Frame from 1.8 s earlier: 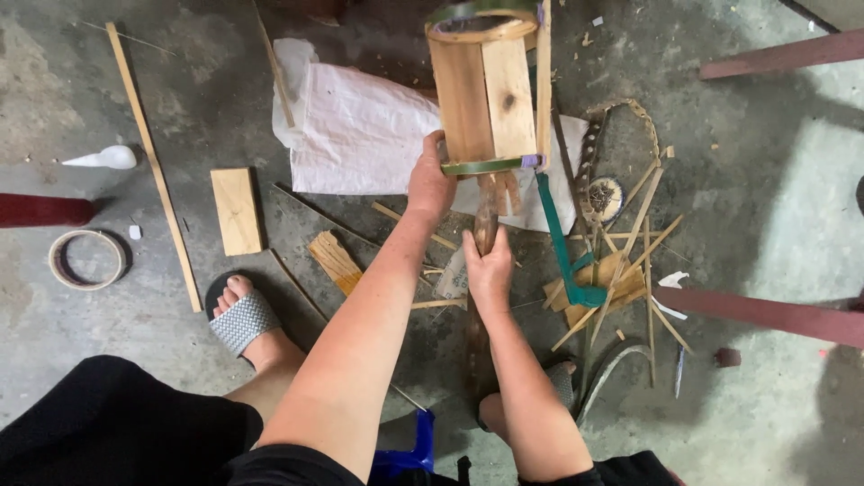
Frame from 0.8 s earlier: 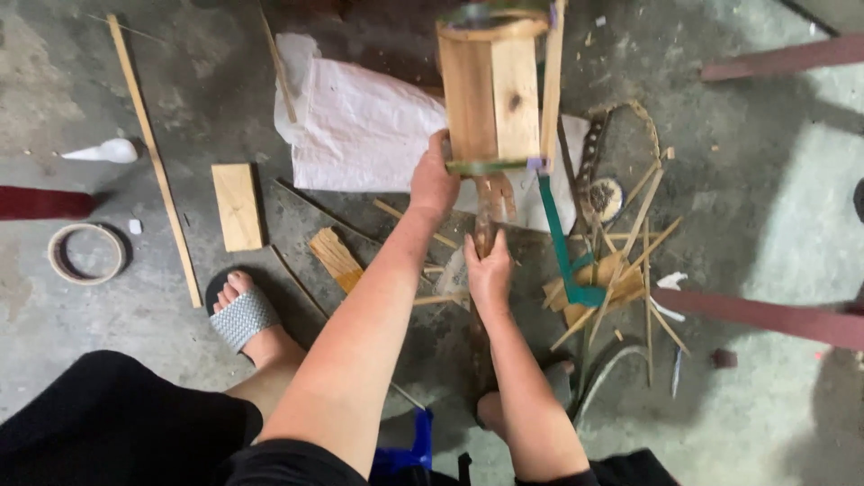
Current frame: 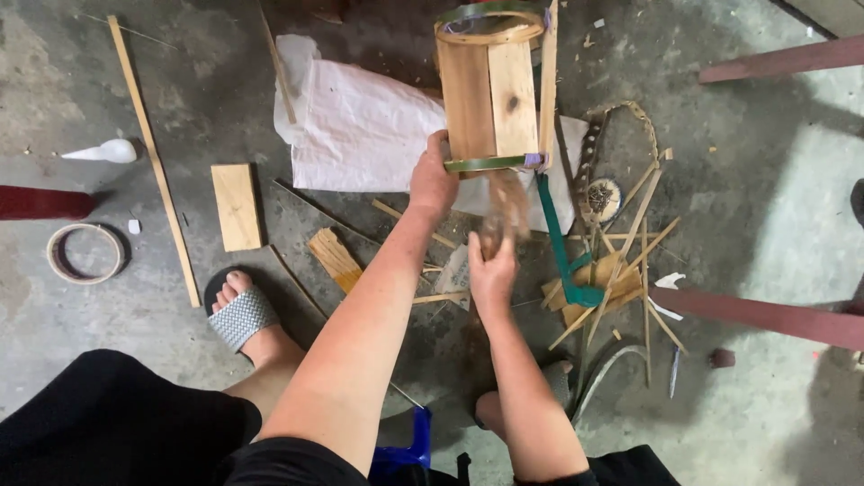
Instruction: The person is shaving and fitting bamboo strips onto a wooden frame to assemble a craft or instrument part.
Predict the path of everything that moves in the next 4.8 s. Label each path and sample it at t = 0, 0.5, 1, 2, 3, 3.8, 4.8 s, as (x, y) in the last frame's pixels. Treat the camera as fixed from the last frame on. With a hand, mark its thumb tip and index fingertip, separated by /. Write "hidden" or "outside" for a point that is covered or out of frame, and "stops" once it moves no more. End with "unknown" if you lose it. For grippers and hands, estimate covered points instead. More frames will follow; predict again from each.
wooden slat frame with bamboo hoops: (497, 89) (500, 87) (469, 79) (626, 343) (578, 421) (636, 362) (629, 353)
claw hammer with wooden handle: (487, 267) (493, 292) (479, 318) (465, 324) stops
left hand: (454, 162)/(446, 134) (466, 159)/(451, 136) (456, 165)/(446, 146) (536, 335)/(555, 287) (550, 435)/(570, 398) (523, 409)/(548, 376) outside
right hand: (469, 232)/(496, 221) (483, 267)/(492, 267) (470, 286)/(490, 281) (802, 419)/(793, 354) (846, 472)/(786, 420) (826, 397)/(792, 384) (780, 359)/(753, 347)

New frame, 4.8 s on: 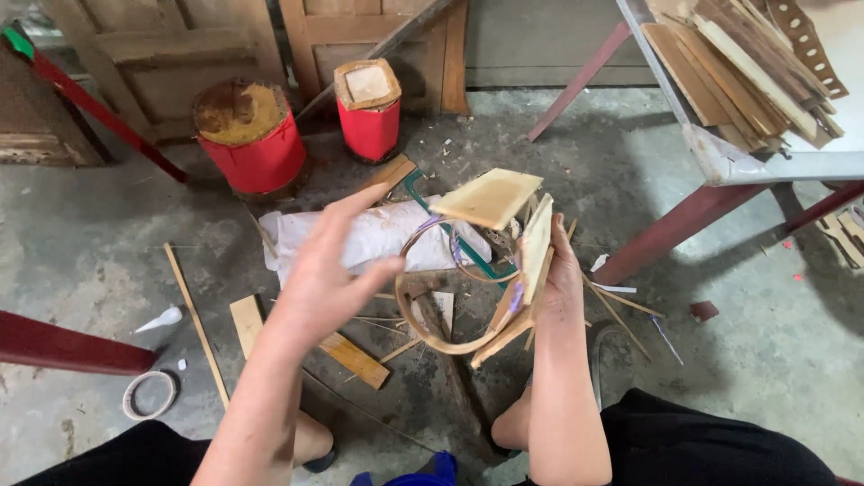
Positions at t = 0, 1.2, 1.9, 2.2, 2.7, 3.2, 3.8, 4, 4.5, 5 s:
wooden slat frame with bamboo hoops: (486, 263) (421, 227) (368, 234) (310, 237) (217, 289) (176, 306) (205, 314) (210, 314) (202, 313) (202, 313)
bunch of thin bamboo strips: (553, 270) (553, 270) (553, 270) (553, 270) (553, 270) (553, 270) (553, 270) (553, 270) (563, 281) (567, 286)
left hand: (404, 265)/(385, 189) (347, 228)/(352, 226) (317, 268)/(323, 265) (284, 285)/(276, 282) (233, 335)/(237, 334) (210, 341)/(223, 337) (222, 356)/(237, 340) (213, 364)/(246, 339) (260, 337)/(279, 339) (279, 323)/(299, 321)
right hand: (556, 219)/(538, 220) (523, 220)/(470, 227) (446, 243)/(424, 244) (466, 241)/(462, 239) (460, 320)/(463, 319) (448, 338)/(452, 333) (479, 320)/(484, 317) (522, 326)/(527, 320) (515, 323)/(542, 314) (525, 322)/(548, 319)

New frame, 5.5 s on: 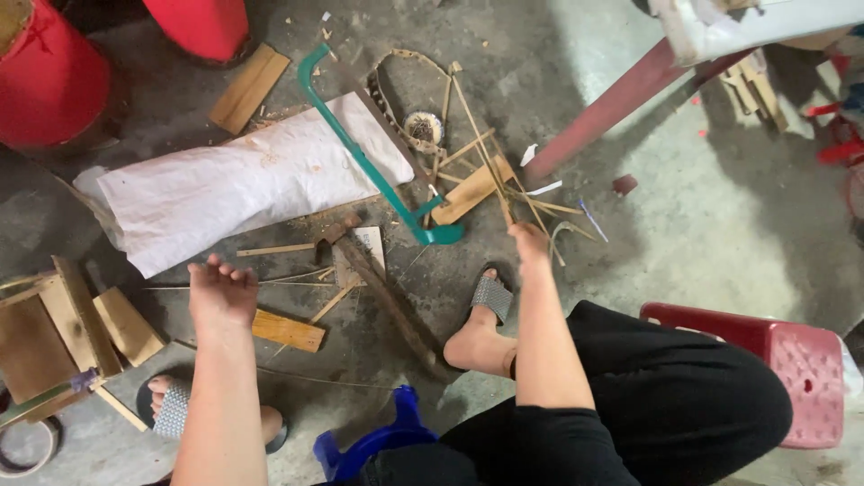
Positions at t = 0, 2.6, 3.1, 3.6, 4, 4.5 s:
green hacksaw: (362, 159) (241, 177) stops
light tan wooden slat: hidden hidden (114, 233) (267, 120) (237, 145) (235, 158)

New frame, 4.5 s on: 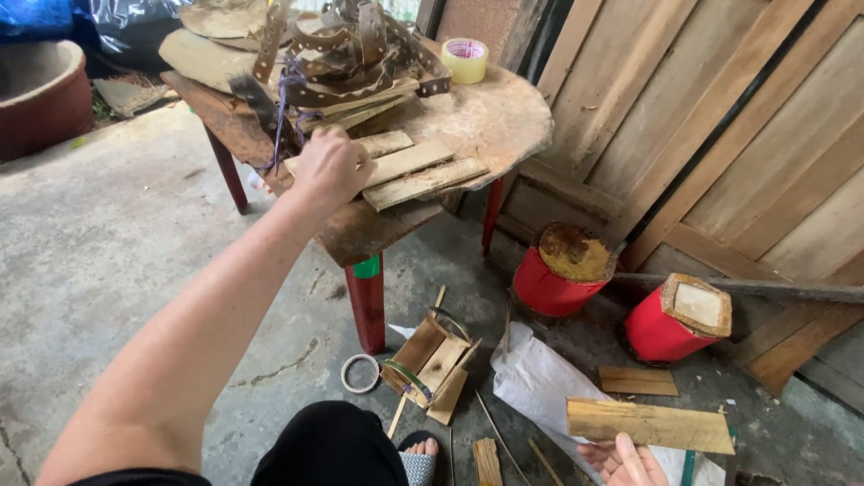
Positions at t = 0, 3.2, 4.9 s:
light tan wooden slat: (649, 425) hidden (631, 450)
pale wooden plank: (394, 165) (372, 166) (372, 166)
stack of pale wooden planks: (365, 105) (358, 98) (432, 148)
perforated brown leather straps: (344, 57) (335, 69) (324, 70)
left hand: (368, 158)/(357, 172) (307, 124)/(300, 128) (354, 141)/(329, 137)

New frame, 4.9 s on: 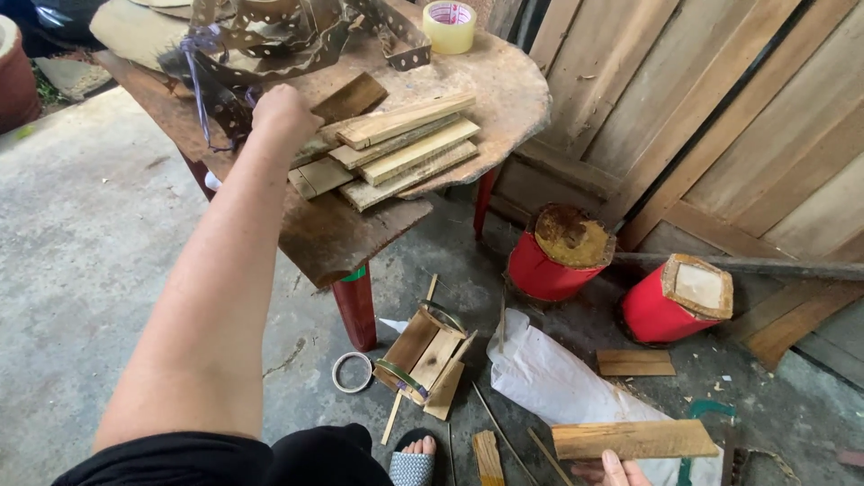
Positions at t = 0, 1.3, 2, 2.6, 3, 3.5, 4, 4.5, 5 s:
wooden slat frame with bamboo hoops: (424, 355) (424, 355) (424, 355) (424, 355) (424, 355) (424, 355) (425, 347) (443, 347) (449, 348)
light tan wooden slat: (635, 440) (728, 469) (693, 461) (644, 452) (595, 456) outside outside outside outside
dark brown wooden slat: (344, 103) (636, 414) (631, 422) (602, 435) (567, 447) outside outside outside outside
left hand: (325, 121)/(297, 117) (611, 435)/(619, 414) (617, 447)/(619, 416) (592, 462)/(598, 428) (560, 452)/(553, 423) (362, 370)/(363, 373) (383, 361)/(390, 360) (429, 354)/(429, 347) (443, 355)/(443, 346)
right hand: (607, 447)/(593, 460) outside/(707, 452) (686, 483)/(690, 446) (615, 470)/(639, 438) (563, 474)/(596, 451) outside outside outside outside

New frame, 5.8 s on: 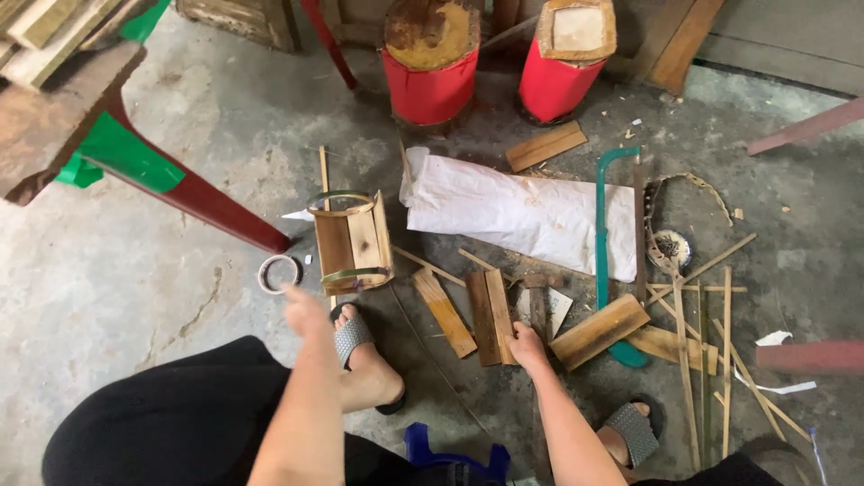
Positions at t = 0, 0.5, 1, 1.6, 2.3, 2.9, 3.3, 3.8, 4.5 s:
wooden slat frame with bamboo hoops: (351, 243) (355, 240) (362, 234) (410, 177) (501, 194) (492, 187) (490, 183) (498, 184) (506, 182)
light tan wooden slat: (501, 316) (503, 316) (504, 316) (504, 296) (502, 217) (509, 211) stops
left hand: (302, 296)/(284, 288) (332, 260)/(321, 262) (339, 257)/(337, 255) (370, 200)/(369, 192) (460, 209)/(460, 180) (470, 209)/(472, 172) (477, 208)/(469, 163) (497, 204)/(490, 165) (509, 204)/(502, 166)
right hand: (501, 335)/(511, 324) (511, 338)/(519, 328) (502, 336)/(513, 330) (515, 316)/(518, 304) (498, 242)/(501, 235) (508, 229)/(519, 216) (503, 226)/(516, 209) (521, 228)/(525, 217) (518, 231)/(522, 218)

